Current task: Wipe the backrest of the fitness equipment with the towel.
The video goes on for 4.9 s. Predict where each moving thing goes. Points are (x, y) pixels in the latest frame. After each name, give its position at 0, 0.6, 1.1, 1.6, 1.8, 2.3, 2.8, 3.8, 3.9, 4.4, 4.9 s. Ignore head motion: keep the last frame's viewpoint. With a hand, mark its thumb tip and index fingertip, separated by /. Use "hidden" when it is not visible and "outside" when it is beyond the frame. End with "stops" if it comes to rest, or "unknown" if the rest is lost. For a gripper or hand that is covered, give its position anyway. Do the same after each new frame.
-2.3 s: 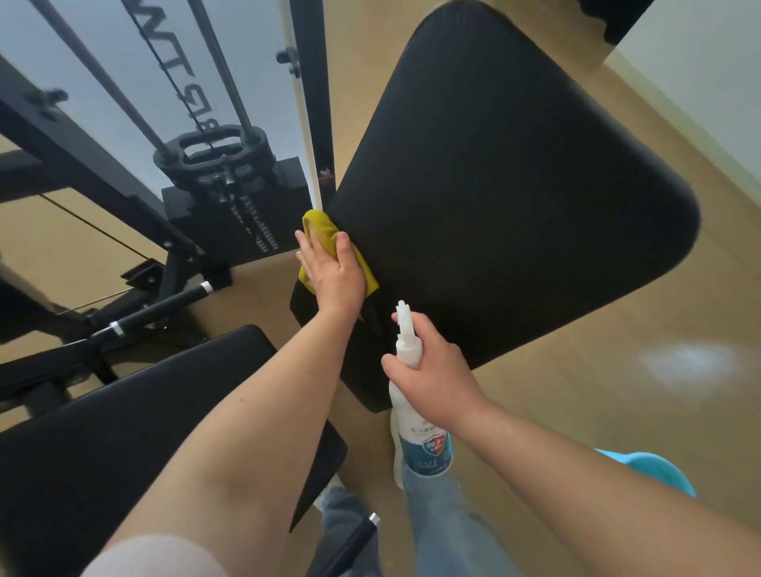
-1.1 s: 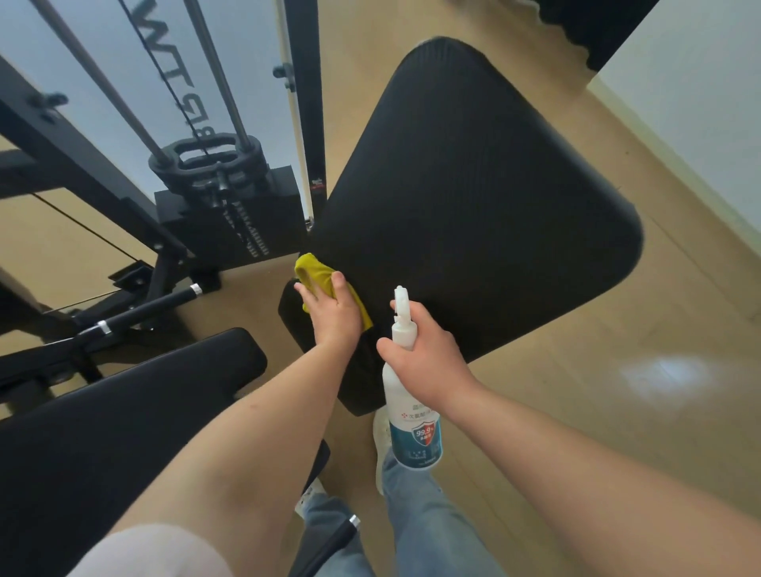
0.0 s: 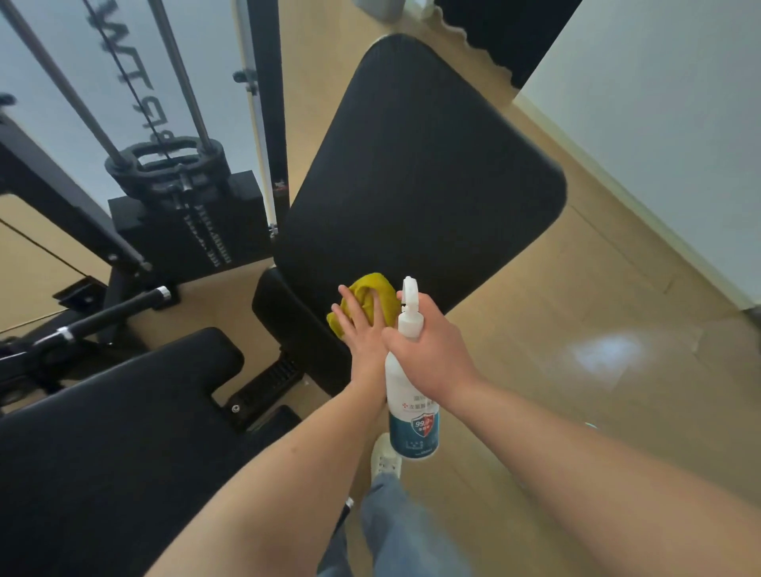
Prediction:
yellow towel: (366, 305) (309, 245) (364, 323) (369, 321) (384, 309) (465, 197) (379, 244) (413, 132) (410, 123) (350, 161) (305, 255)
white spray bottle with teal label: (411, 376) (426, 353) (432, 364) (457, 357) (483, 349) (547, 325) (483, 315) (486, 265) (478, 254) (442, 249) (438, 269)
left hand: (398, 323)/(369, 284) (322, 233)/(278, 238) (394, 321)/(344, 304) (381, 309)/(342, 304) (401, 296)/(357, 288) (497, 199)/(446, 158) (400, 237)/(350, 217) (457, 145)/(418, 100) (445, 146)/(420, 87) (363, 154)/(329, 128) (305, 247)/(276, 248)
right hand: (384, 324)/(392, 296) (397, 314)/(402, 289) (396, 326)/(399, 300) (426, 318)/(427, 290) (452, 307)/(450, 277) (512, 278)/(518, 253) (444, 272)/(448, 239) (441, 215)/(438, 188) (436, 202)/(431, 173) (409, 200)/(408, 179) (405, 225)/(399, 202)

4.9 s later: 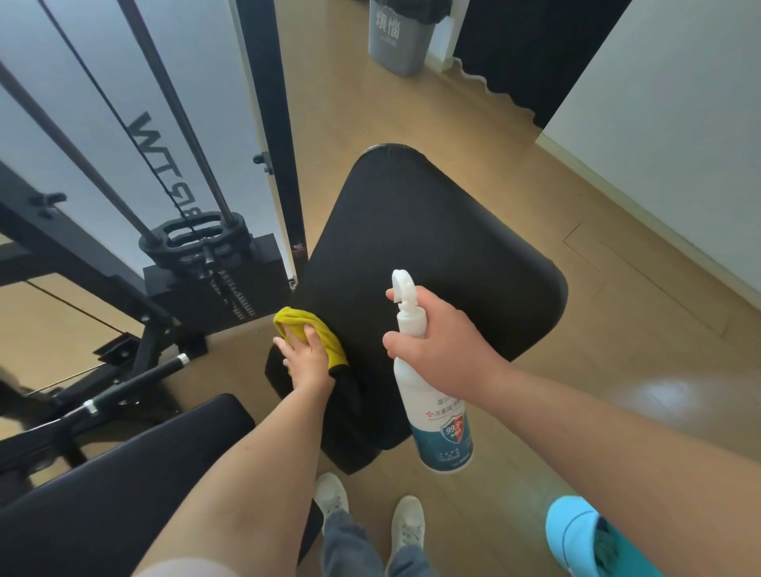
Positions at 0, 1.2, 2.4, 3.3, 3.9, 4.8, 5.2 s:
yellow towel: (309, 334) (459, 256) (295, 486) (252, 440) (251, 480) (264, 532) (258, 533)
white spray bottle with teal label: (427, 381) (532, 391) (415, 527) (325, 452) (345, 481) (381, 554) (344, 521)
left hand: (308, 328)/(281, 327) (509, 310)/(505, 239) (269, 460)/(260, 446) (232, 417)/(223, 419) (233, 453)/(220, 454) (255, 495)/(242, 488) (247, 495)/(235, 492)
right hand: (391, 335)/(387, 307) (494, 326)/(498, 303) (357, 496)/(351, 455) (289, 421)/(301, 405) (304, 444)/(317, 428) (345, 512)/(356, 491) (306, 480)/(321, 467)

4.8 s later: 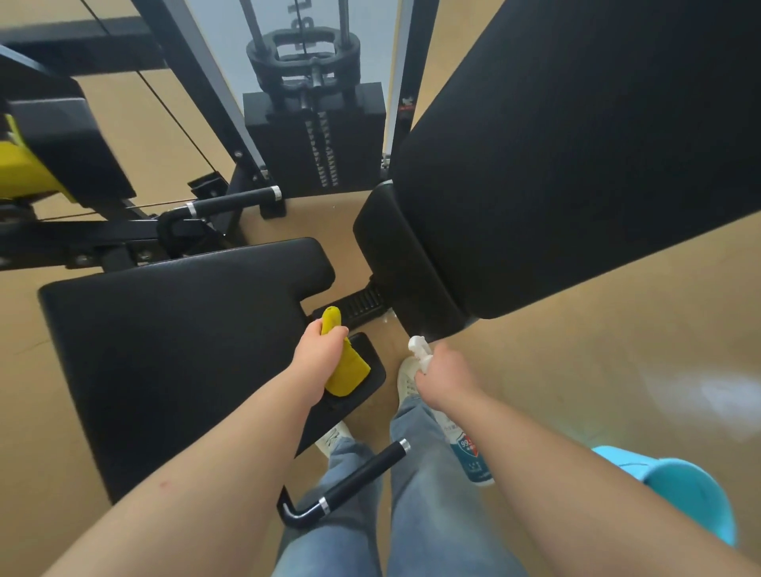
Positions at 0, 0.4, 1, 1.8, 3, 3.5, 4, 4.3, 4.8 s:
yellow towel: (344, 359) (336, 360) (335, 344) (334, 345) (385, 198) (392, 221) (381, 219) (401, 271) (426, 293)
white spray bottle with teal label: (451, 416) (418, 377) (389, 301) (429, 389) (439, 239) (437, 284) (432, 286) (439, 330) (473, 369)
left hand: (342, 323)/(326, 317) (332, 323)/(317, 321) (326, 308)/(313, 310) (333, 315)/(322, 315) (414, 199)/(386, 170) (420, 227)/(396, 189) (403, 225)/(368, 195) (421, 276)/(398, 245) (455, 306)/(431, 268)
right hand: (420, 370)/(435, 356) (387, 331)/(403, 324) (356, 257)/(374, 252) (397, 347)/(410, 335) (396, 192)/(406, 180) (407, 240)/(415, 221) (407, 249)/(414, 228) (420, 285)/(426, 268) (446, 322)/(453, 307)

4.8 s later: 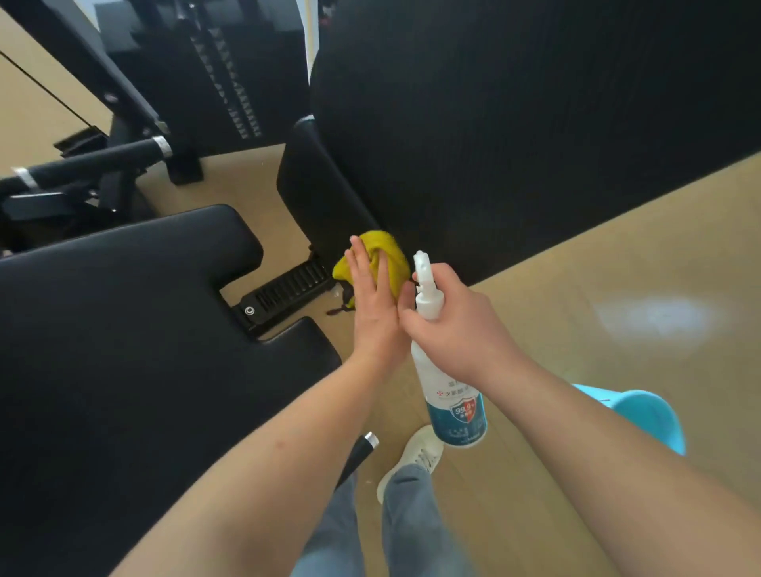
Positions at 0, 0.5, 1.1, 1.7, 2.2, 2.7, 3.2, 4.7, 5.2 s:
yellow towel: (376, 264) (370, 258) (357, 286) (357, 287) (350, 221) (350, 248) (334, 228) (297, 172) (321, 205)
white spray bottle with teal label: (444, 359) (475, 386) (458, 396) (460, 397) (433, 387) (414, 372) (404, 350) (379, 316) (385, 334)
left hand: (414, 276)/(378, 232) (391, 258)/(344, 242) (345, 265)/(336, 284) (346, 270)/(331, 281) (373, 221)/(343, 188) (385, 254)/(334, 218) (366, 224)/(306, 208) (302, 151)/(267, 150) (342, 206)/(301, 185)
right hand: (404, 303)/(411, 281) (440, 334)/(446, 311) (424, 342)/(434, 325) (426, 343)/(437, 327) (397, 340)/(405, 318) (382, 324)/(389, 300) (373, 306)/(382, 278) (346, 277)/(349, 255) (348, 295)/(351, 273)

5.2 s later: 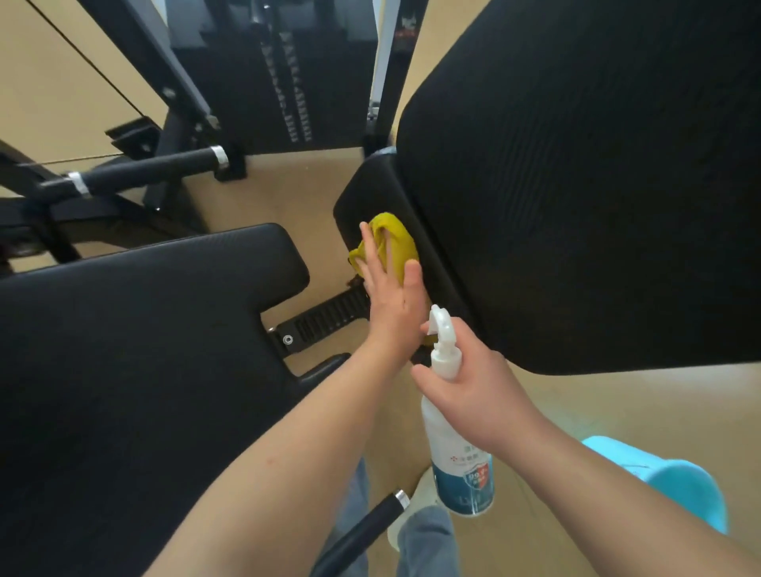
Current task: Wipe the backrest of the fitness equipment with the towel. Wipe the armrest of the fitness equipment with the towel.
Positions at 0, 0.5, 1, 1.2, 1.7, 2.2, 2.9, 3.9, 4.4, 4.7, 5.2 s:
yellow towel: (388, 247) (391, 243) (451, 371) (432, 343) (362, 248) (427, 360) (519, 468) (196, 347) (44, 226) (68, 213) (84, 207)
white spray bottle with teal label: (454, 419) (475, 432) (539, 521) (519, 512) (465, 451) (544, 539) outside (390, 355) (231, 193) (223, 208) (258, 195)
left hand: (414, 254)/(367, 221) (414, 245)/(371, 211) (483, 380)/(428, 333) (453, 343)/(400, 305) (355, 227)/(335, 230) (411, 343)/(392, 341) (505, 467)/(465, 426) (50, 320)/(155, 305) outside outside/(33, 208) outside/(45, 204)
right hand: (413, 363)/(420, 338) (438, 374)/(444, 346) (494, 451)/(500, 424) (476, 446)/(486, 423) (438, 394)/(447, 367) (506, 474)/(513, 443) outside (263, 305)/(230, 212) (125, 182)/(119, 160) (136, 195)/(140, 181) (188, 180)/(191, 169)

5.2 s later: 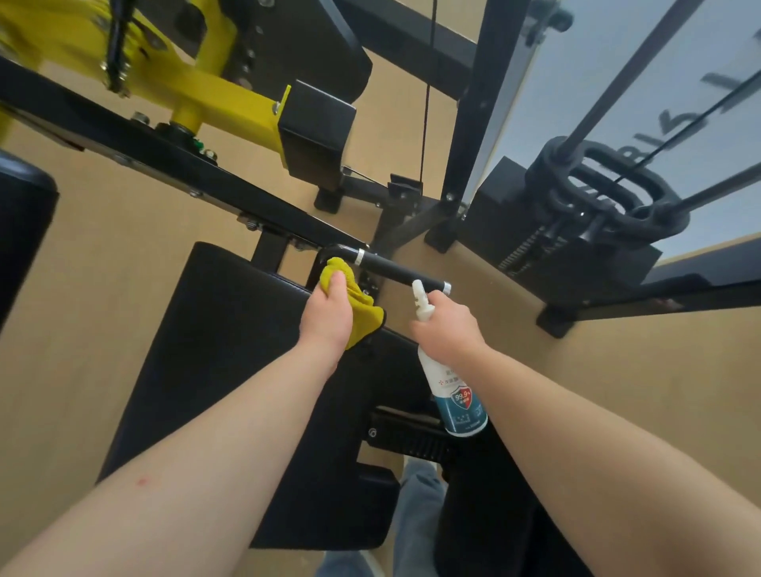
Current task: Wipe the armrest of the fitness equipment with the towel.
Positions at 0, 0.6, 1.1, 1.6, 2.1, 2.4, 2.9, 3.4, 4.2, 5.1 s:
yellow towel: (353, 302) (374, 259) (384, 264) (408, 273) (402, 284) (430, 286) (416, 315) (374, 388) outside outside
white spray bottle with teal label: (446, 364) (461, 355) (469, 339) (466, 335) (479, 328) (483, 324) (475, 339) (441, 426) outside outside
left hand: (332, 268)/(338, 278) (381, 294)/(374, 235) (390, 270)/(396, 258) (395, 275)/(407, 259) (447, 288)/(452, 282) (435, 288)/(444, 273) (425, 305)/(422, 298) (373, 372)/(368, 363) outside outside
right hand: (416, 319)/(422, 311) (439, 307)/(443, 301) (453, 294)/(458, 294) (450, 296)/(457, 296) (476, 284)/(482, 285) (478, 283)/(484, 280) (461, 293)/(466, 291) (393, 354)/(404, 348) outside outside

